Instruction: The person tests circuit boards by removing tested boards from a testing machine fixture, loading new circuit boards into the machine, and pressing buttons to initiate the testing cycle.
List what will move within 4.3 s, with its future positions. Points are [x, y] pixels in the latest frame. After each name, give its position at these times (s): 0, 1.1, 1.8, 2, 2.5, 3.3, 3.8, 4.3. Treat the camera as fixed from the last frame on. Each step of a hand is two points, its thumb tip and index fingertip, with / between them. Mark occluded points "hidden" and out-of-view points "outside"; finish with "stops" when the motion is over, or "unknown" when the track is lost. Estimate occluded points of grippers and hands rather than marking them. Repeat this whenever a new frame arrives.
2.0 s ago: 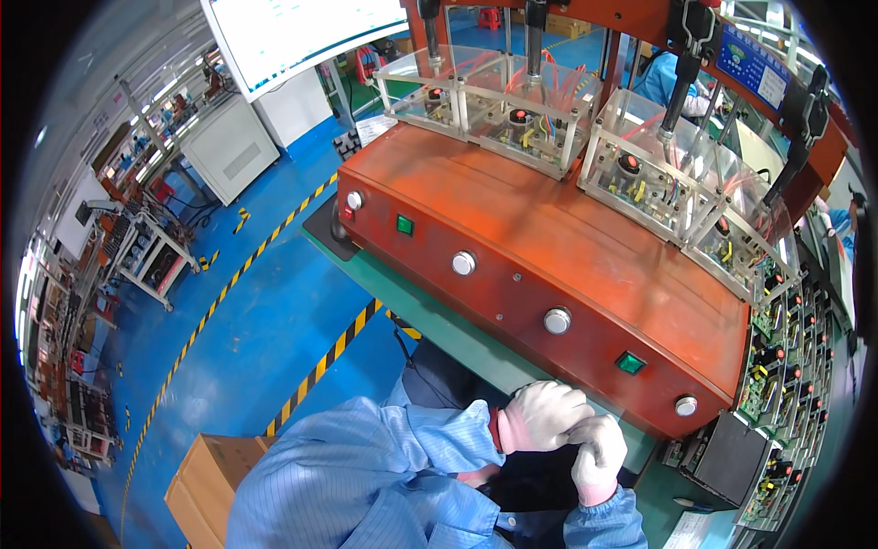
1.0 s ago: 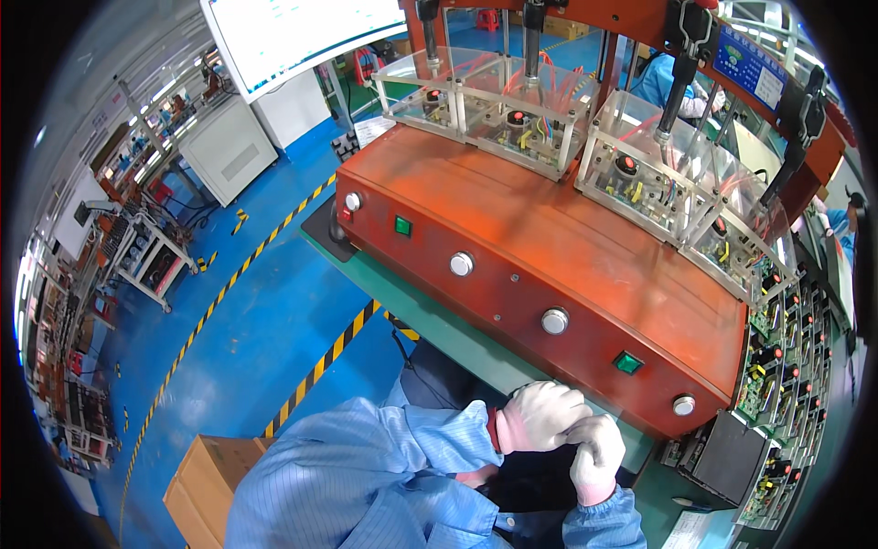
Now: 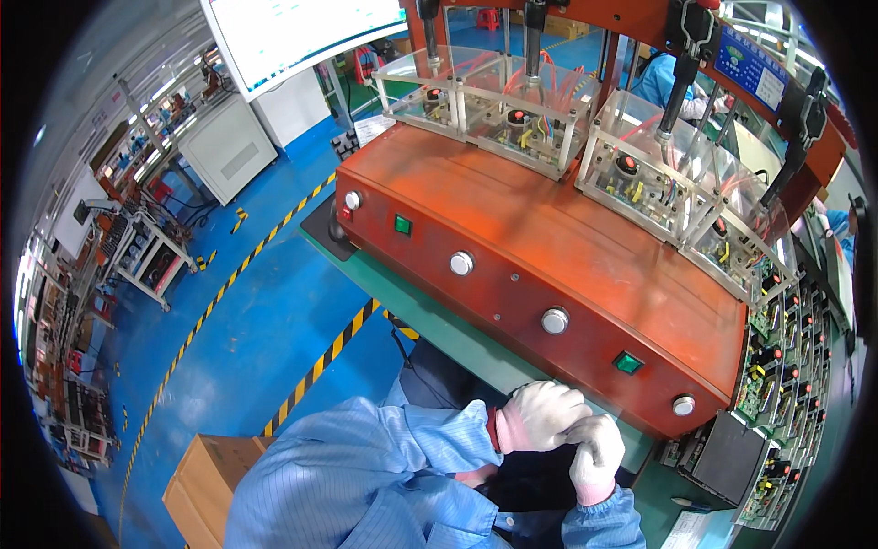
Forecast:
circuit board in metal tray: [716, 247] [716, 247] [716, 247] [716, 247] [716, 247] [716, 247] [728, 282] [709, 333]
clear fixture cover with red-handled clamp: [738, 226] [738, 226] [738, 226] [738, 226] [749, 223] [750, 216] [764, 206] [779, 222]
left hand: [577, 421]/[579, 412] [577, 421]/[582, 410] [579, 420]/[576, 409] [585, 432]/[588, 419] [630, 362]/[664, 308] [653, 364]/[678, 308] [687, 372]/[689, 327] [634, 485]/[669, 438]
right hand: [576, 441]/[567, 441] [578, 439]/[568, 440] [574, 437]/[562, 434] [606, 446]/[596, 430] [802, 147]/[812, 128] unknown

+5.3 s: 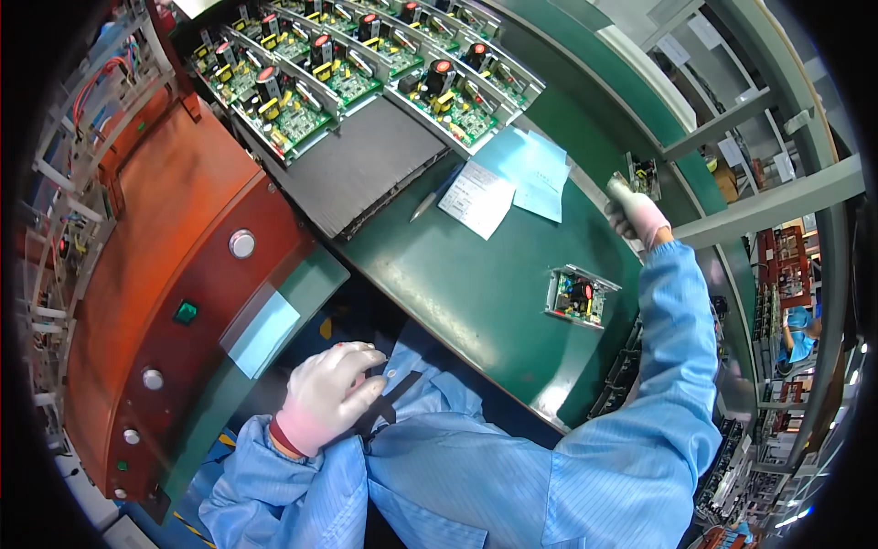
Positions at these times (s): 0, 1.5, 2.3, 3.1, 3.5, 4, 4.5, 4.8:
circuit board in metal tray: hidden [467, 294] [161, 192] [133, 171] [131, 154] [126, 149] stops
clear fixture cover with red-handled clamp: [83, 116] [83, 116] [83, 116] [83, 116] [74, 137] [97, 127] [99, 124] [91, 131]
left hand: [382, 386]/[377, 361] [366, 399]/[362, 375] [226, 274]/[198, 215] [234, 198]/[196, 161] [214, 192]/[181, 153] [216, 197]/[181, 153] stops
right hand: [607, 193]/[605, 218] [498, 288]/[514, 292] [210, 126]/[210, 116] outside unknown

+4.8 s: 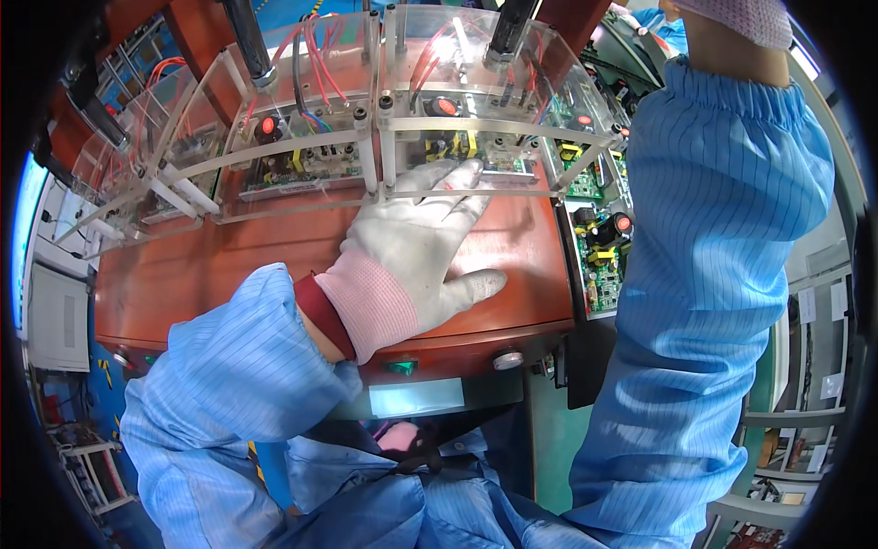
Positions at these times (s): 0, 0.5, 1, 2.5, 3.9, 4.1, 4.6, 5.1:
left hand: [482, 270]/[477, 187] [487, 266]/[480, 183] [547, 432]/[511, 405] [294, 375]/[301, 397] [266, 407]/[246, 414] [270, 408]/[251, 416] [280, 435]/[267, 435] [306, 439]/[293, 436]

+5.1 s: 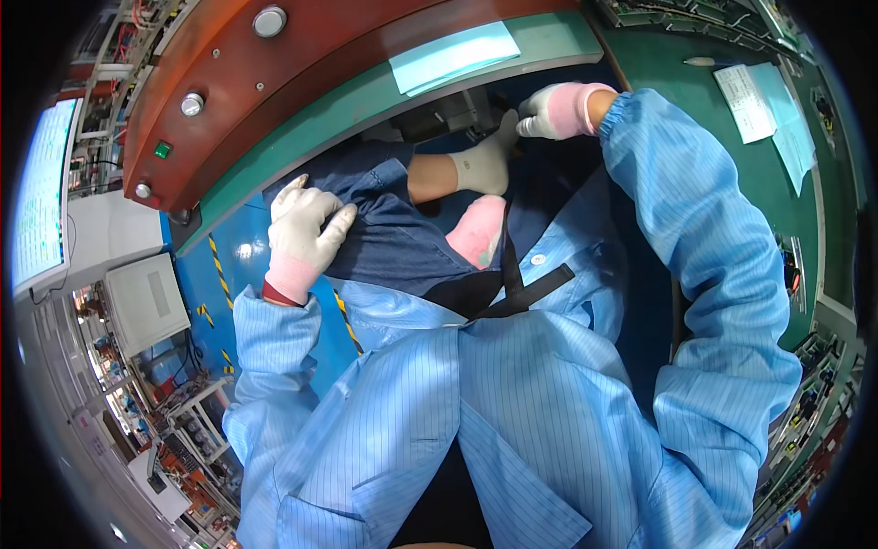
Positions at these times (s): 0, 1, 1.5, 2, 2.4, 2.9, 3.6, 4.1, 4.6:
left hand: [350, 209]/[337, 214] [491, 229]/[489, 218] [493, 201]/[494, 203] [510, 193]/[508, 195] [515, 196]/[510, 200] [517, 198]/[508, 198] [518, 200]/[514, 204] unknown
right hand: [522, 127]/[532, 122] [523, 150]/[531, 142] [523, 173]/[531, 164] [525, 174]/[530, 166] [534, 168]/[537, 161] stops

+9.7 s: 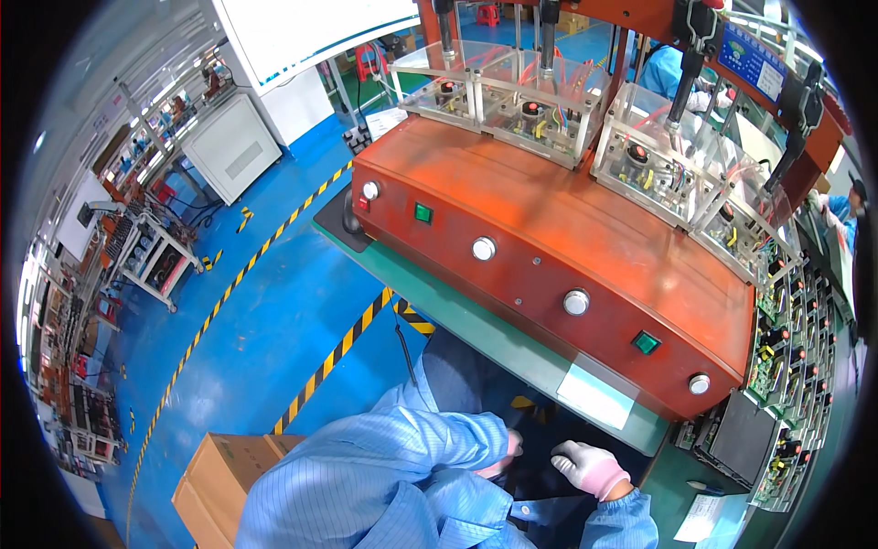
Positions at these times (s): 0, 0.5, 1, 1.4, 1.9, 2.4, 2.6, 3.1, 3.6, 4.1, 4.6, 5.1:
left hand: [518, 453]/[512, 449] [518, 452]/[514, 448] [515, 450]/[508, 448] [512, 445]/[506, 444] [512, 450]/[507, 447] [496, 443]/[491, 452] [508, 448]/[500, 446] [501, 444]/[494, 441] [497, 434]/[488, 429] [486, 434]/[478, 427] [494, 437]/[483, 431] [502, 442]/[493, 439]

